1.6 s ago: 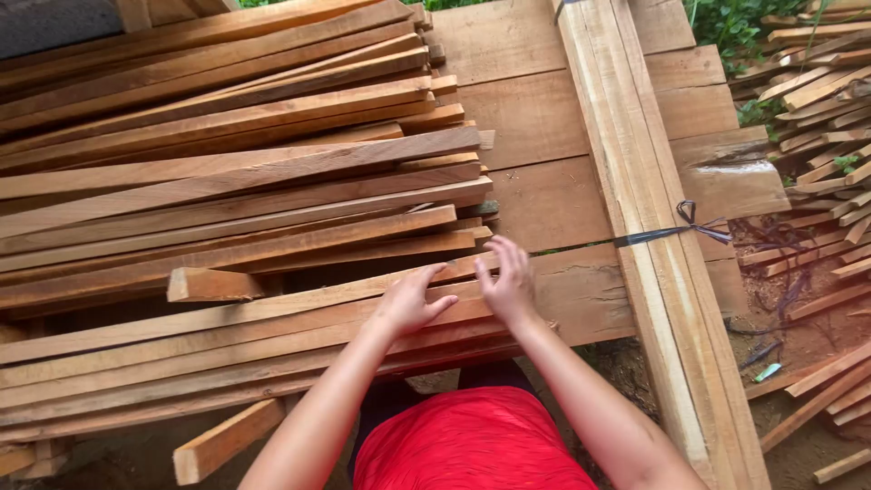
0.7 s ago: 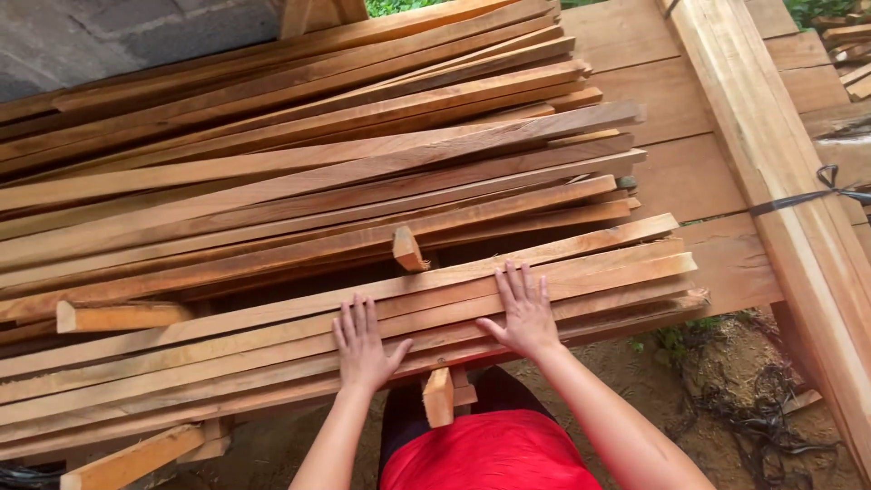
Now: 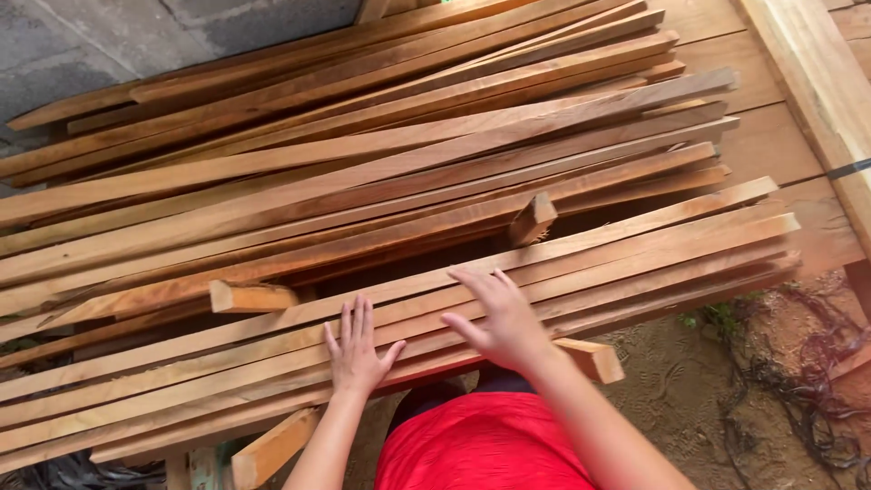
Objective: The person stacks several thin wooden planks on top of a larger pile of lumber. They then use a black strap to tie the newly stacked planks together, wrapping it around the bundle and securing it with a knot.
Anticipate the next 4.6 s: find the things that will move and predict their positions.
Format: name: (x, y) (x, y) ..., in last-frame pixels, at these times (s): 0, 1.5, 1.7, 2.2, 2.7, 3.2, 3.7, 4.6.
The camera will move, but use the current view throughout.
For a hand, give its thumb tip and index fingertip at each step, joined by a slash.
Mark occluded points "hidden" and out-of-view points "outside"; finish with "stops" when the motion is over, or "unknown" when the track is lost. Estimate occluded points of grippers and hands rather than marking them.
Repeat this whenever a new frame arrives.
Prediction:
bundle of thin wooden planks: (374, 333) (374, 333) (374, 333) (381, 325) (378, 321) stops
left hand: (405, 345)/(364, 300) (390, 351)/(362, 290) (391, 349)/(362, 289) (368, 383)/(364, 367) (386, 372)/(369, 342) (385, 360)/(377, 336) (397, 355)/(375, 295) (399, 349)/(376, 293)
right hand: (444, 323)/(457, 267) (424, 342)/(417, 280) (422, 344)/(416, 281) (462, 360)/(454, 343) (453, 342)/(446, 325) (458, 341)/(447, 319) (439, 344)/(438, 282) (389, 265)/(427, 271)

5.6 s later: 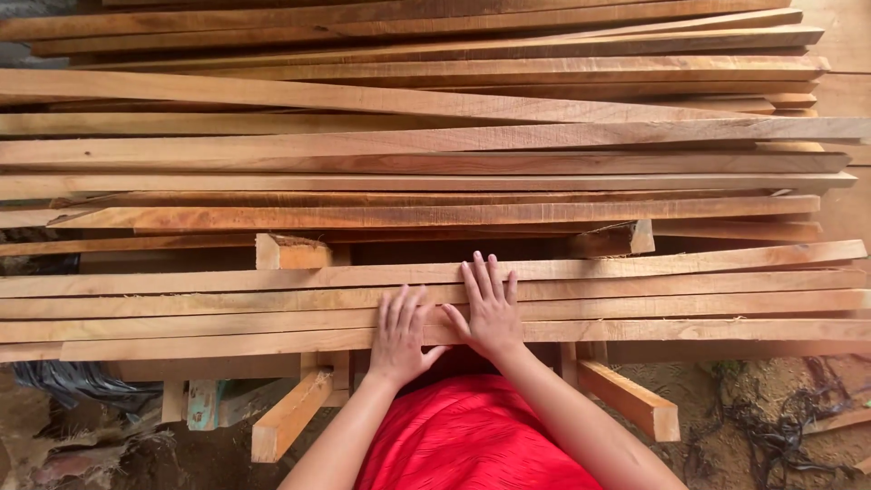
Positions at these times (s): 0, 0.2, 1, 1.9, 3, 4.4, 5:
bundle of thin wooden planks: (415, 308) (415, 308) (415, 308) (415, 308) (415, 308) (463, 334) (465, 330)
left hand: (444, 349)/(429, 297) (453, 344)/(430, 280) (524, 347)/(522, 283) (526, 360)/(517, 291) (770, 352)/(795, 299) (774, 348)/(794, 293) (781, 351)/(792, 294)
right hand: (445, 307)/(465, 263) (442, 309)/(466, 263) (555, 281)/(566, 251) (672, 343)/(685, 268) outside/(829, 284) (837, 280)/(771, 290) (845, 276)/(778, 288)

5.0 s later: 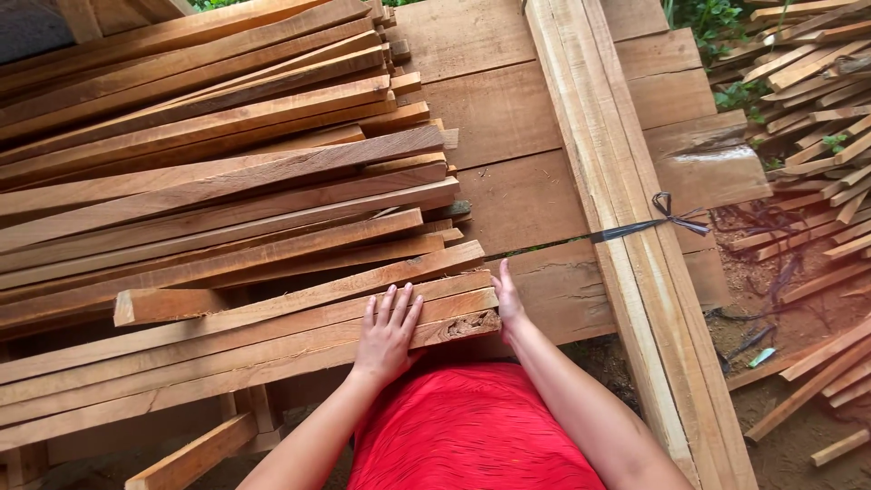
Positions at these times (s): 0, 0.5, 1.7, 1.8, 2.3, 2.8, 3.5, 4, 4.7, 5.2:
bundle of thin wooden planks: (122, 377) (124, 384) (135, 373) (143, 371) (80, 370) (80, 370) (80, 370) (80, 370) (49, 378) (35, 370)
left hand: (424, 353)/(418, 295) (435, 344)/(436, 318) (433, 356)/(430, 293) (439, 356)/(431, 293) (255, 375)/(259, 331) (181, 386)/(134, 332) (102, 397)/(68, 347) (96, 399)/(83, 356) (39, 391)/(98, 383) (68, 401)/(127, 374)
right hand: (504, 262)/(492, 278) (499, 265)/(495, 278) (462, 261)/(485, 245) (464, 258)/(486, 244) (276, 359)/(278, 328) (246, 369)/(261, 317) (73, 413)/(89, 337) (65, 411)/(69, 352) (27, 355)/(115, 328) (19, 354)/(99, 323)

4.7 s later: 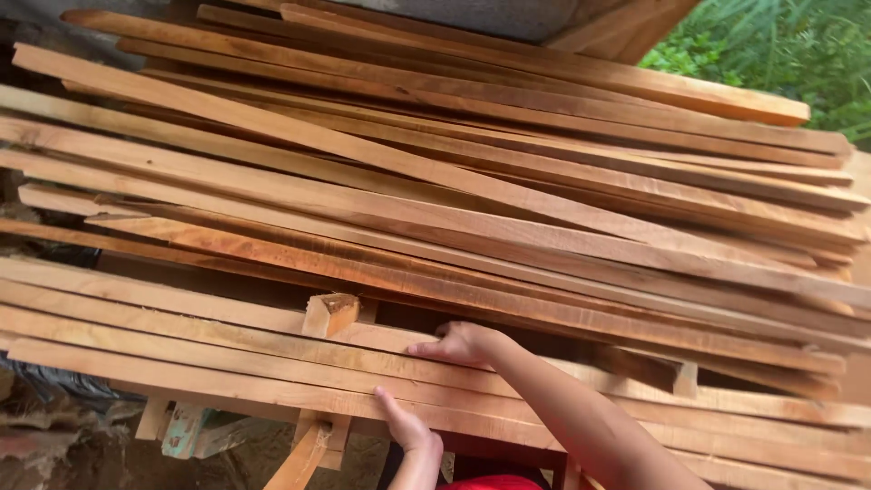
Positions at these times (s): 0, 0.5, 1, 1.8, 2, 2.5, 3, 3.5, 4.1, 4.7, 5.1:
bundle of thin wooden planks: (415, 381) (408, 367) (355, 364) (350, 345) (363, 343) (427, 333) stops
left hand: (378, 384)/(388, 382) (368, 395)/(396, 375) (296, 442)/(309, 433) (234, 356)/(263, 338) (236, 354)/(263, 342) (277, 426)/(291, 435) (472, 472)/(458, 410) (470, 430)/(491, 360) stops
right hand: (411, 349)/(447, 336) (401, 344)/(431, 324) (275, 368)/(275, 313) (202, 317)/(259, 304) (221, 317)/(270, 291) (383, 411)/(383, 373) (531, 442)/(525, 435) (534, 427)/(525, 414) (547, 433)/(543, 413) (538, 427)/(539, 407) (486, 417)/(480, 403)

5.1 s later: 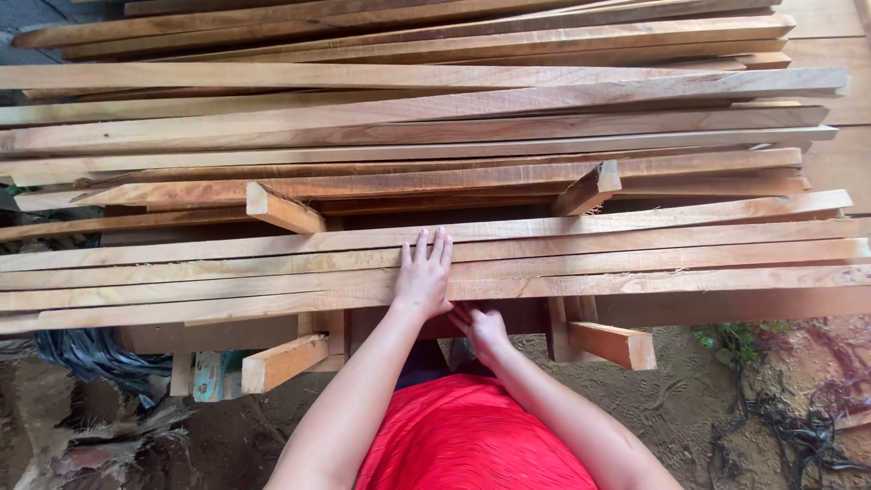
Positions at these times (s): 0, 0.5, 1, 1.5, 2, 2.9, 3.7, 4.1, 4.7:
bundle of thin wooden planks: (422, 265) (422, 265) (422, 265) (422, 265) (421, 291) (424, 315) (428, 329) stops
short brown wooden slat: hidden hidden hidden hidden hidden hidden (457, 243) (434, 246) (425, 248)
left hand: (447, 307)/(446, 237) (448, 315)/(447, 240) (438, 302)/(443, 243) (453, 243)/(424, 218) (448, 239)/(429, 245) (444, 251)/(423, 251) stops
right hand: (468, 307)/(462, 299) (469, 310)/(462, 298) (469, 298)/(453, 304) (473, 232)/(488, 220) (462, 245)/(492, 251) (467, 248)/(484, 254) (443, 236)/(458, 239) (422, 240)/(431, 244) (429, 246)/(430, 250)

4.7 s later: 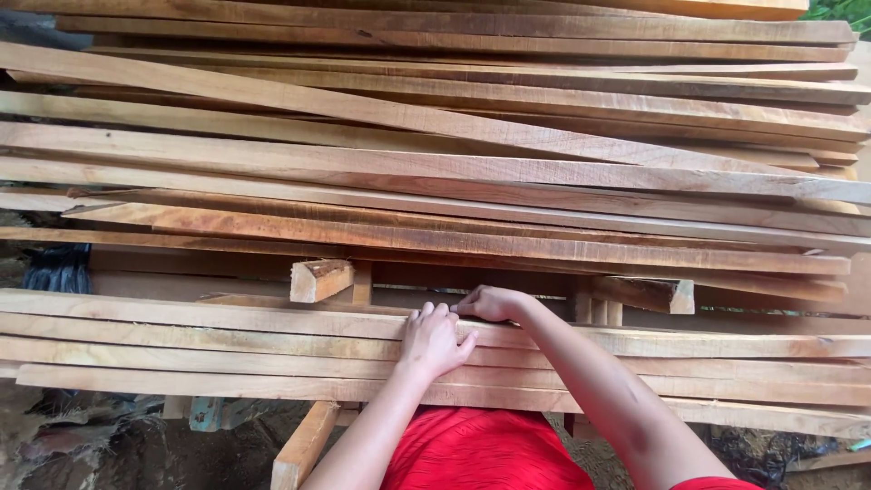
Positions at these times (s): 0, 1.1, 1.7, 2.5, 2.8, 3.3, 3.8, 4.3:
bundle of thin wooden planks: (435, 361) (450, 371) (448, 379) (444, 374) (443, 374) (457, 364) (454, 363) (454, 370)
left hand: (474, 336)/(451, 327) (465, 325)/(446, 335) (450, 318)/(433, 337) (388, 389)/(409, 378) (383, 380)/(399, 364) (433, 372)/(452, 357) (440, 375)/(460, 359) (409, 379)/(430, 362)
right hand: (455, 313)/(454, 312) (450, 307)/(471, 326) (459, 330)/(498, 346) (439, 366)/(455, 329) (439, 367)/(455, 328) (485, 353)/(499, 312) (482, 353)/(499, 315) (477, 343)/(503, 325)

